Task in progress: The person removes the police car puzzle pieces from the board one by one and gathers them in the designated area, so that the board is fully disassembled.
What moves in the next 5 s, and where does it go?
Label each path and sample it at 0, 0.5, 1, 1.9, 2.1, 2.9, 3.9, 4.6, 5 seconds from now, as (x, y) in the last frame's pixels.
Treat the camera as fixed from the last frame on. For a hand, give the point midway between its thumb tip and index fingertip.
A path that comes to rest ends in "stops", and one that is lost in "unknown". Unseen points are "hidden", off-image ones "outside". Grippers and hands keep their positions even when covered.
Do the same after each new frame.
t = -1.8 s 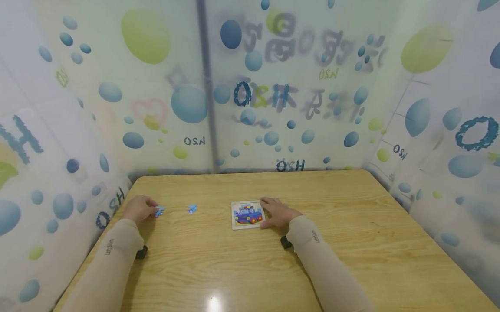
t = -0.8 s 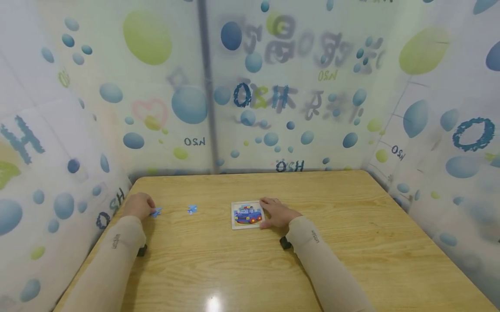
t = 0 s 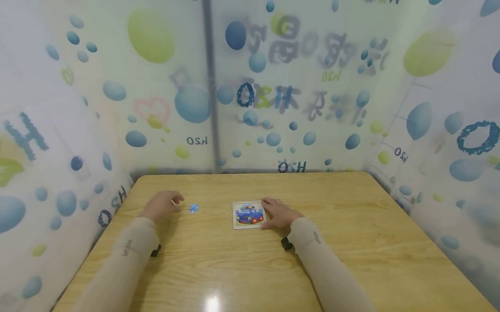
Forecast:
light blue puzzle piece: (194, 209) (198, 209) (204, 207) stops
left hand: (177, 205) (195, 210) (202, 207) (241, 204) (240, 206) (239, 206) (240, 208) (237, 202) (239, 203)

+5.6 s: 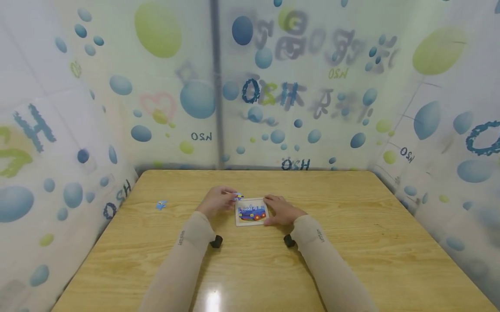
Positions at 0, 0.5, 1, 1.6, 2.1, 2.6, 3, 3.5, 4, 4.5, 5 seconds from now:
puzzle piece with police siren: (238, 197) (224, 193) (208, 195) (193, 198) (188, 201) stops
left hand: (232, 195) (216, 190) (200, 191) (185, 195) (180, 200) (178, 201) (177, 198) (206, 190) (236, 202) (240, 204) (236, 209)

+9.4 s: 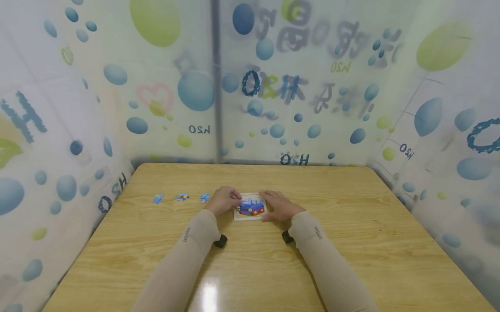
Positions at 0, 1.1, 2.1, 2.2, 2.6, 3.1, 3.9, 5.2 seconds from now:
dark blue and white puzzle piece: (242, 205) (242, 203) (241, 204) (240, 204) (242, 202) (239, 203) (210, 189) (173, 195)
left hand: (237, 201) (237, 199) (234, 199) (234, 199) (235, 201) (231, 198) (204, 185) (165, 192)

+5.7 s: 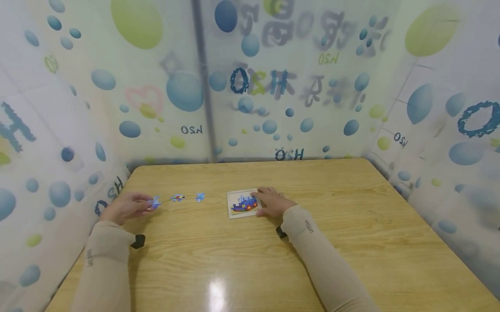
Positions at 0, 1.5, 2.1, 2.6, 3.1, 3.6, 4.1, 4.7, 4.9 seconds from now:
left hand: (146, 202) (147, 206) (195, 192) (219, 202) (229, 210) (229, 210) (233, 200) (238, 202) (238, 201)

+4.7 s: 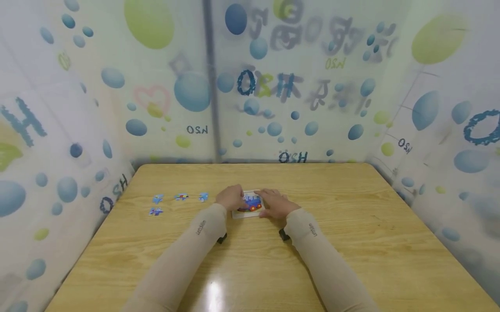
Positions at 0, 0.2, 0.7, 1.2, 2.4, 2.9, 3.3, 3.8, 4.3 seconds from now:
blue puzzle piece with car windows: (248, 200) (248, 199) (248, 199) (248, 199) (238, 195) (229, 197) (220, 200) (205, 201) (195, 203)
left hand: (241, 203) (242, 202) (241, 199) (242, 198) (232, 193) (223, 195) (214, 197) (199, 198) (189, 201)

